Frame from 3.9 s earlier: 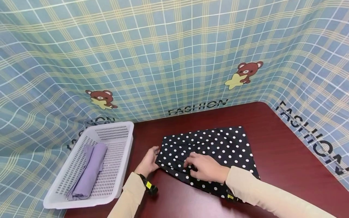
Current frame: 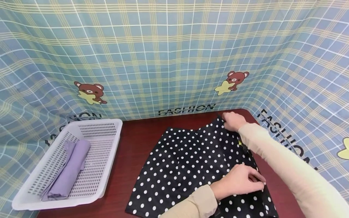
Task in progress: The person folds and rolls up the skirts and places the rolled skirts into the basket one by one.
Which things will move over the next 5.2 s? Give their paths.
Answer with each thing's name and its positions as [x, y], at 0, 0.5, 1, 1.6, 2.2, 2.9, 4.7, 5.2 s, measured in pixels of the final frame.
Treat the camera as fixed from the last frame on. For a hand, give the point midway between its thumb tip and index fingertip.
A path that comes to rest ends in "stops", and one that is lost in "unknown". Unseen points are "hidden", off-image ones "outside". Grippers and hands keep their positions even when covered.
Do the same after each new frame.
black polka-dot skirt: [199, 171] [194, 168] [184, 171] [169, 173] [167, 171] [166, 170] [182, 164] [184, 163]
left hand: [265, 184] [212, 169] [181, 186] [135, 189] [130, 188] [135, 185] [176, 160] [187, 157]
right hand: [226, 122] [205, 112] unknown

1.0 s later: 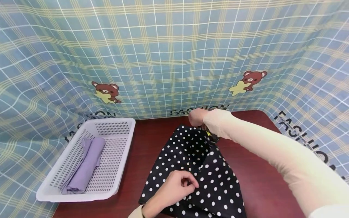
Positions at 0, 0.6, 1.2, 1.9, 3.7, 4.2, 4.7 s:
black polka-dot skirt: [197, 173] [181, 174] [179, 171] [178, 171] [194, 165] [196, 164] [188, 158]
left hand: [195, 188] [148, 188] [143, 187] [148, 184] [188, 161] [200, 158] unknown

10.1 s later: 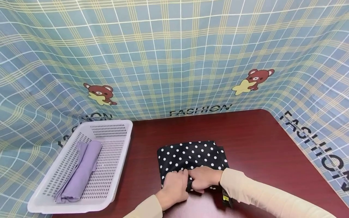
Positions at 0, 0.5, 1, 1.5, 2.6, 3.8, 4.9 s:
black polka-dot skirt: [193, 164] [193, 167] [190, 163] [192, 164] [192, 170] [192, 177] [197, 197]
left hand: [185, 186] [182, 191] [184, 178] [183, 182] [185, 181] [183, 185] [191, 215]
right hand: [194, 187] [194, 181] [193, 177] [194, 175] [192, 173] [194, 178] [194, 200]

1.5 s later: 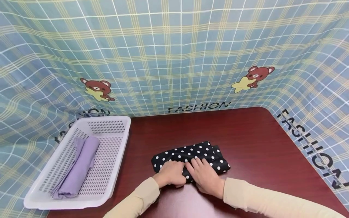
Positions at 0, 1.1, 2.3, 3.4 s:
black polka-dot skirt: [190, 162] [190, 168] [190, 175] [195, 194]
left hand: [181, 179] [183, 178] [181, 183] [189, 212]
right hand: [192, 172] [191, 170] [192, 175] [192, 197]

